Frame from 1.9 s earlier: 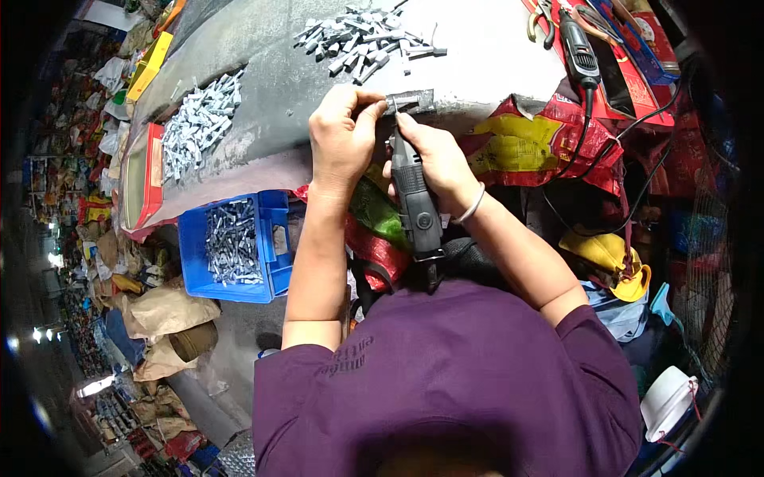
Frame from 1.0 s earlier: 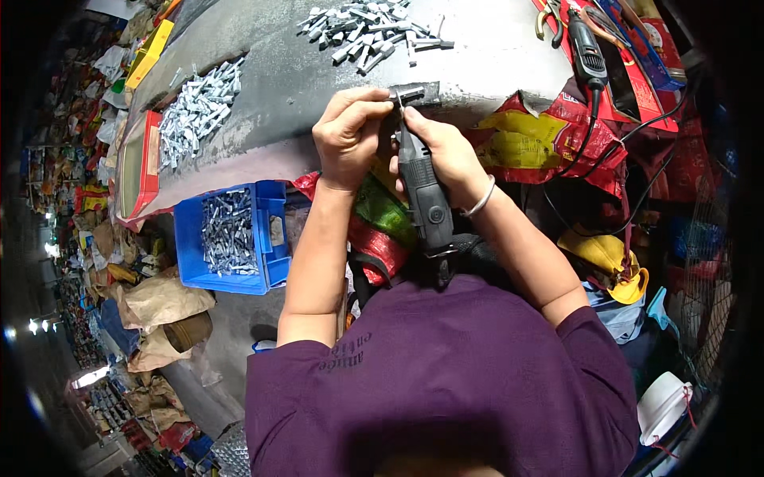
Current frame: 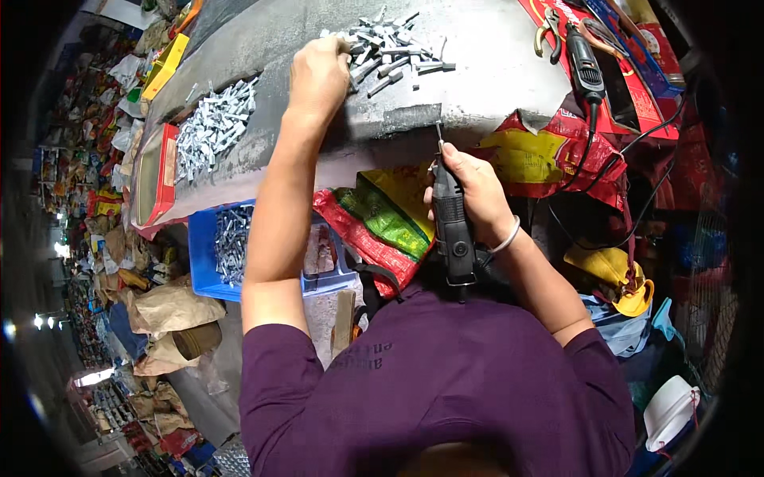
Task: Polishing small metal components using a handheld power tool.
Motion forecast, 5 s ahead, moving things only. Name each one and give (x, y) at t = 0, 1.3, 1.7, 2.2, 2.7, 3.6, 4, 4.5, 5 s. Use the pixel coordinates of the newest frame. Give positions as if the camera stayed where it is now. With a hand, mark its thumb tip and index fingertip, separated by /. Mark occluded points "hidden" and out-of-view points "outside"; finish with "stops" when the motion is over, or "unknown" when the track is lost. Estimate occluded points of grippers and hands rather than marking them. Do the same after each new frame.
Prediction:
black handheld rotary tool: (451, 218) (447, 216) (433, 210) (419, 202) (444, 215) (425, 205) (444, 201) (424, 207) (443, 208)
small gray metal pin: hidden hidden hidden hidden hidden (412, 112) (409, 110) (406, 112) (390, 106)
left hand: (352, 67)/(345, 58) (395, 120)/(399, 107) (386, 120)/(385, 110) (382, 120)/(384, 112) (270, 79)/(265, 73) (385, 118)/(389, 111) (384, 117)/(389, 109) (379, 132)/(388, 120) (365, 125)/(375, 114)
right hand: (446, 145)/(434, 174) (442, 140)/(429, 169) (425, 134)/(413, 166) (411, 127)/(398, 158) (435, 141)/(425, 172) (417, 129)/(407, 161) (435, 127)/(425, 159) (412, 133)/(402, 165) (436, 130)/(427, 162)

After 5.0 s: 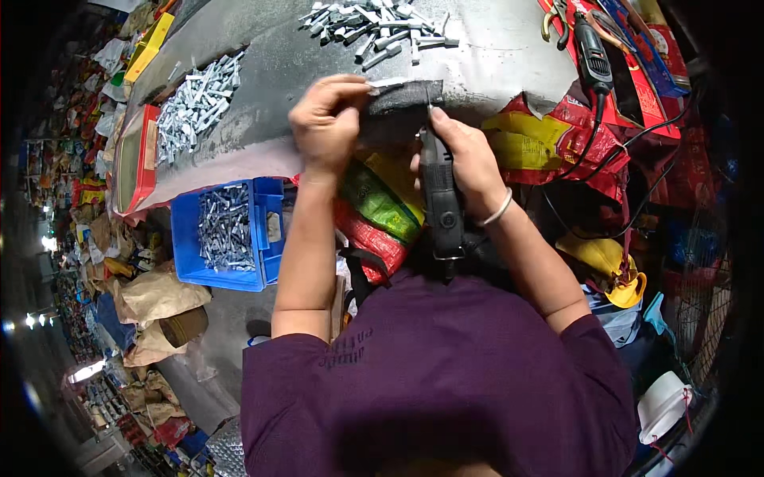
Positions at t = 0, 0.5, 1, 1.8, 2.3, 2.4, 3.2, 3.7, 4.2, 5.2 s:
black handheld rotary tool: (441, 192) (432, 208) (442, 207) (445, 206) (446, 208) (446, 209) (444, 202) (411, 191) (432, 205) (432, 196)
small gray metal pin: hidden hidden (380, 67) (388, 80) stops
small gray metal pin: hidden hidden hidden hidden (343, 50) (334, 45) (397, 94) (400, 97) (396, 93) (393, 95)
left hand: (358, 102)/(369, 90) (354, 48)/(351, 49) (349, 62)/(343, 61) (354, 77)/(346, 70) (346, 62)/(327, 62) (348, 56)/(325, 61) (380, 105)/(379, 94) (377, 114)/(385, 108) (379, 101)/(377, 96) (368, 90)/(359, 102)
right hand: (436, 109)/(424, 142) (425, 128)/(415, 160) (439, 126)/(424, 157) (441, 125)/(425, 154) unknown

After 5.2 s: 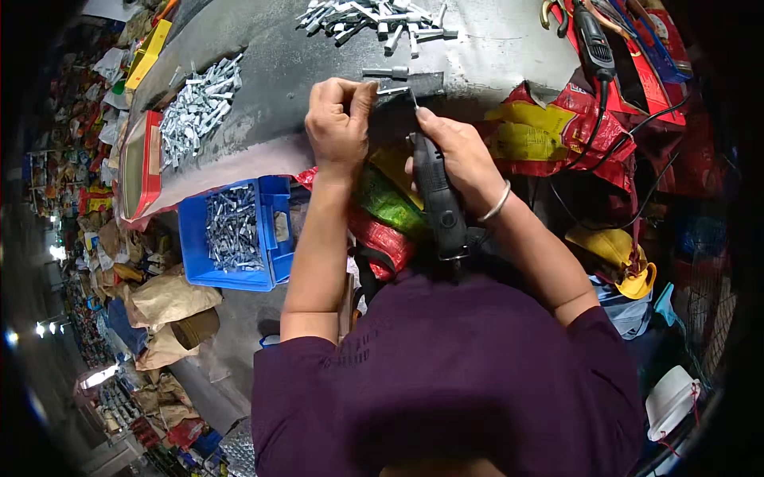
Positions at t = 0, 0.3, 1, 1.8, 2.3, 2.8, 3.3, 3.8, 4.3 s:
black handheld rotary tool: (436, 191) (446, 197) (427, 189) (436, 188) (419, 182) (454, 193) (474, 187) (430, 186) (443, 181)
small gray metal pin: (386, 73) (386, 73) (400, 85) (397, 83) (400, 86) hidden hidden hidden hidden
small gray metal pin: hidden hidden hidden hidden hidden hidden (413, 47) (406, 87) (407, 87)
left hand: (367, 87)/(359, 99) (310, 48)/(300, 45) (375, 93)/(373, 86) (372, 102)/(374, 89) (374, 106)/(382, 92) (275, 49)/(269, 45) (379, 60)/(374, 57) (380, 98)/(387, 87) (383, 101)/(388, 91)
right hand: (421, 115)/(413, 149) (436, 118)/(424, 150) (415, 110)/(406, 144) (423, 106)/(412, 143) (408, 104)/(399, 140) (445, 110)/(431, 135) (469, 101)/(450, 123) (423, 106)/(406, 139) (430, 106)/(417, 138)

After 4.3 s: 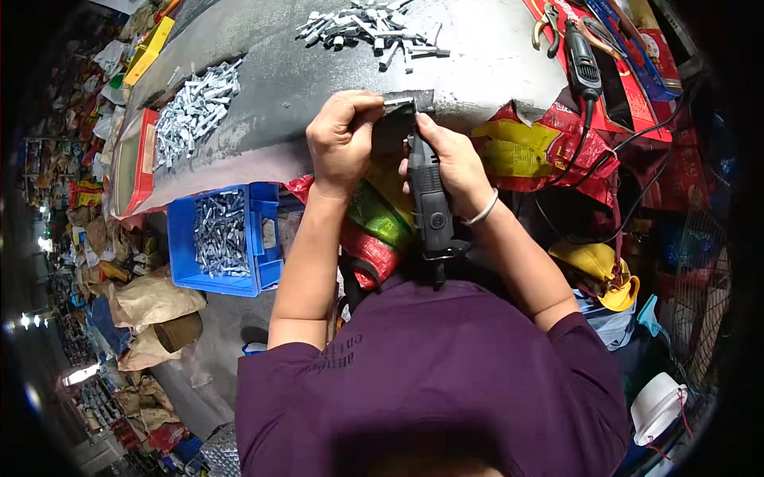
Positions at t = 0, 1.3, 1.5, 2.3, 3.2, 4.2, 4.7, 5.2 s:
black handheld rotary tool: (429, 193) (427, 204) (438, 207) (420, 191) (397, 197) (444, 206) (410, 195) (419, 189)
small gray metal pin: hidden hidden (375, 49) (402, 102) (395, 101) hidden hidden hidden
left hand: (375, 113)/(381, 104) (377, 53)/(358, 55) (369, 64)/(358, 65) (377, 122)/(387, 112) (375, 99)/(363, 105) (328, 54)/(318, 54) (366, 110)/(366, 100) (364, 112)/(364, 102)
right hand: (420, 120)/(406, 151) (422, 129)/(409, 159) (434, 129)/(419, 158) (413, 113)/(395, 147) (391, 119)/(380, 151) (441, 129)/(424, 156) (402, 118)/(387, 150) (412, 113)/(400, 147)

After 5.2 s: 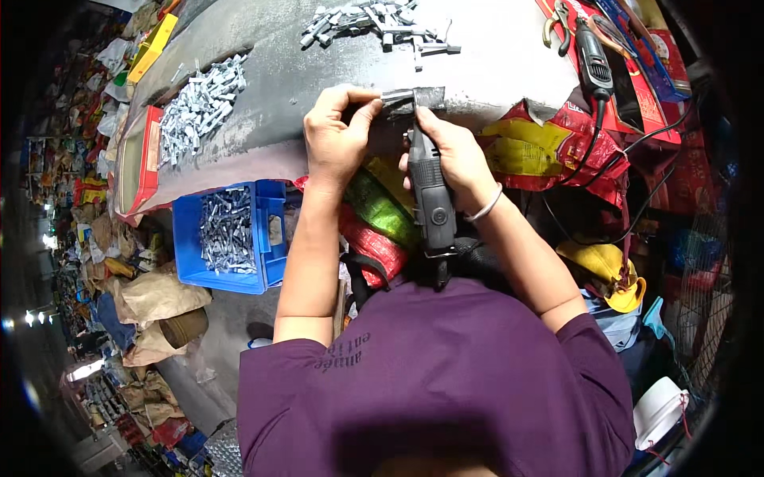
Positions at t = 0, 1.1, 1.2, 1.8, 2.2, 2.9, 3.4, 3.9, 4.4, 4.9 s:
black handheld rotary tool: (430, 187) (438, 205) (443, 203) (435, 200) (414, 191) (421, 193) (441, 194) (429, 217) (431, 200) (417, 190)
left hand: (373, 108)/(374, 98) (287, 86)/(275, 73) (227, 72)/(210, 65) (383, 106)/(382, 88) (381, 105)/(382, 95) (382, 119)/(388, 108) (379, 119)/(386, 110) (342, 30)/(314, 42) (380, 101)/(381, 88) (379, 106)/(379, 94)
right hand: (423, 110)/(411, 144) (432, 118)/(419, 151) (438, 123)/(425, 155) (430, 120)/(415, 150) (405, 113)/(390, 146) (411, 113)/(398, 150) (433, 113)/(420, 149) (412, 141)/(402, 173) (426, 118)/(411, 150) (408, 112)/(395, 144)

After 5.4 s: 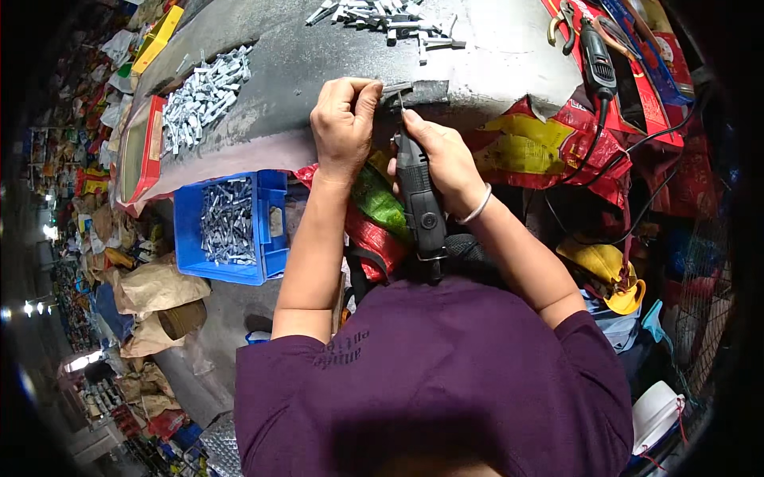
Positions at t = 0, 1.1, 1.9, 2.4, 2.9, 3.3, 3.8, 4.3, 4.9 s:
black handheld rotary tool: (419, 192) (436, 205) (400, 187) (425, 185) (396, 186) (424, 192) (438, 200) (422, 188) (429, 179)
small gray metal pin: hidden hidden (390, 91) (389, 90) (391, 92) (330, 62) hidden hidden hidden
small gray metal pin: hidden hidden (360, 50) (360, 50) (360, 50) (360, 50) (371, 52) (399, 87) (398, 86)
left hand: (374, 91)/(373, 91) (384, 32)/(370, 35) (368, 102)/(370, 88) (367, 97)/(371, 90) (370, 89)/(367, 93) (310, 70)/(314, 77) (362, 60)/(358, 57) (370, 98)/(377, 87) (369, 97)/(378, 85)
right hand: (410, 115)/(399, 147) (435, 123)/(419, 155) (391, 111)/(381, 142) (415, 110)/(405, 144) (388, 106)/(378, 141) (418, 110)/(404, 144) (439, 118)/(421, 149) (416, 107)/(402, 140) (420, 104)/(407, 137)

